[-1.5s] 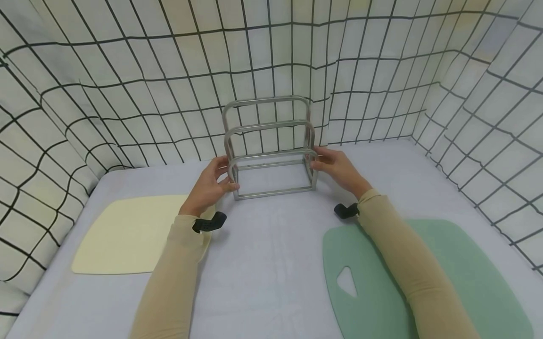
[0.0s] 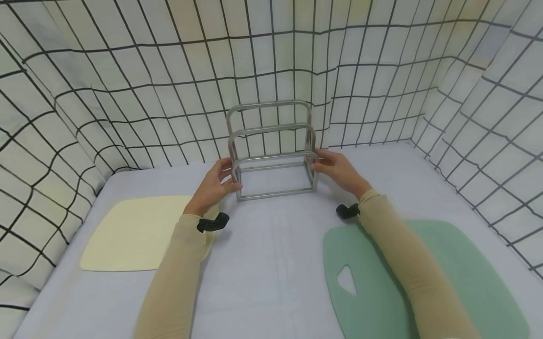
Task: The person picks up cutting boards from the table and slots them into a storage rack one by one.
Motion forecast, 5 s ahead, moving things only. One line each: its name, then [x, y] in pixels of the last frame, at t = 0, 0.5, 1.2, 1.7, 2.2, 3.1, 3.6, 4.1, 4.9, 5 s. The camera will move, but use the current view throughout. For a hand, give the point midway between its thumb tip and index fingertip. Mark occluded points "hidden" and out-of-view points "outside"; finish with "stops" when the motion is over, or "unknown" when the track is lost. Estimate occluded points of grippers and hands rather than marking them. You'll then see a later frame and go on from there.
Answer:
left hand: [229, 173] [227, 173] [220, 176] [220, 181] [239, 193] [283, 220] [302, 237] [307, 244] [318, 257] [322, 260]
right hand: [301, 158] [301, 158] [309, 164] [313, 174] [316, 183] [323, 194] [325, 207] [328, 224] [334, 222] [334, 222]

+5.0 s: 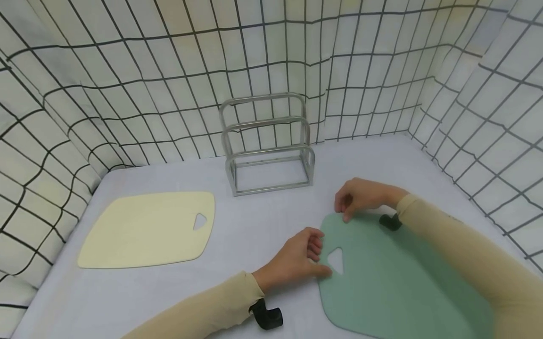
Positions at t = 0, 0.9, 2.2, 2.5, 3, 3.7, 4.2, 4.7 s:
green cutting board: [402, 274] [403, 275] [385, 252] stops
left hand: [317, 254] [329, 275] [309, 245] [302, 238] [298, 248] [297, 261] [298, 265] [299, 267]
right hand: [329, 216] [329, 216] [324, 198] [323, 194] [325, 194] [332, 197] stops

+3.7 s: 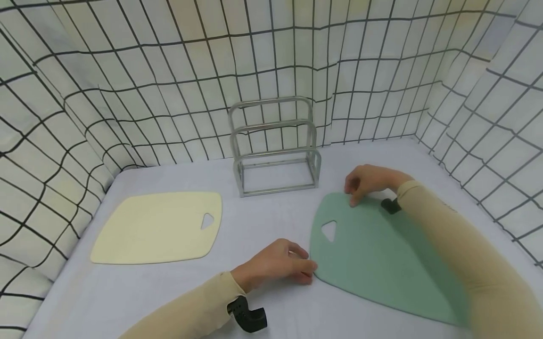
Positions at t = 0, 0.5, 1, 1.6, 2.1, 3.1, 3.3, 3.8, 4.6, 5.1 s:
green cutting board: [388, 253] [387, 253] [387, 254] [387, 252] [387, 251] [386, 247] [385, 245] [382, 244] [381, 240] [377, 238]
left hand: [302, 261] [304, 265] [304, 267] [306, 269] [305, 264] [304, 261] [303, 258] [302, 259] [316, 256] [312, 252]
right hand: [338, 199] [338, 199] [339, 198] [340, 197] [342, 197] [337, 193] [334, 191] [332, 192] [331, 184] [332, 182]

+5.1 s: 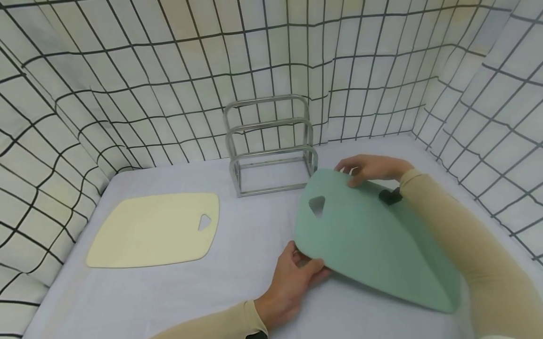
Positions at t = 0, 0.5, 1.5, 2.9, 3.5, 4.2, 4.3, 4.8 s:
green cutting board: [374, 236] [375, 234] [368, 226] [356, 216] [348, 211] [333, 203] [330, 201] [319, 193]
left hand: [309, 252] [309, 247] [300, 238] [288, 222] [281, 213] [265, 201] [262, 199] [247, 191]
right hand: [329, 181] [332, 177] [334, 167] [337, 154] [338, 148] [337, 139] [337, 139] [336, 134]

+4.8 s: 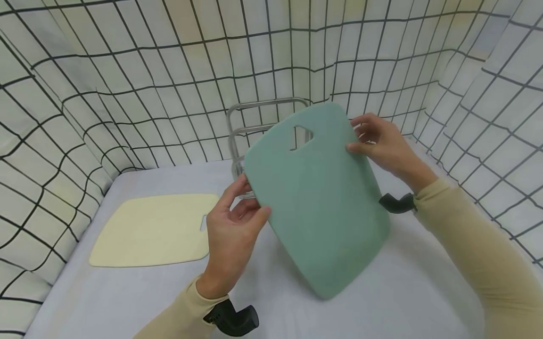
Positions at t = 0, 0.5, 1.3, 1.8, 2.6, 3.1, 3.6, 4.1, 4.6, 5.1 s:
green cutting board: [320, 194] [307, 188] [289, 177] [283, 174] [279, 172] stops
left hand: [250, 191] [236, 184] [214, 173] [206, 171] [197, 165] [193, 162] [197, 161] [204, 165] stops
right hand: [337, 136] [339, 133] [334, 131] [334, 131] [333, 136] [330, 140] [332, 142] [332, 145] stops

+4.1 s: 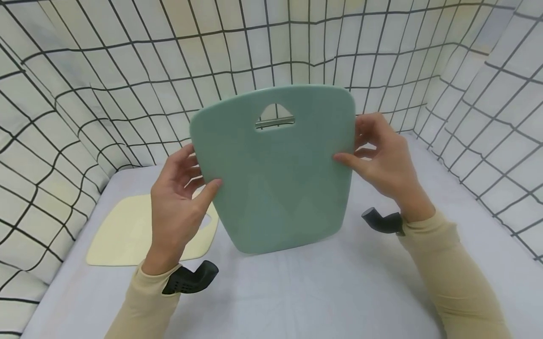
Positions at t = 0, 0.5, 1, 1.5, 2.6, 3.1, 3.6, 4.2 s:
green cutting board: [276, 169] [274, 168] [274, 168] [273, 168] [269, 164] [264, 162] [257, 161] [244, 155]
left hand: [200, 163] [201, 163] [200, 163] [199, 162] [194, 158] [189, 159] [180, 157] [166, 152]
right hand: [332, 142] [329, 144] [329, 145] [328, 143] [325, 143] [321, 141] [314, 141] [302, 138]

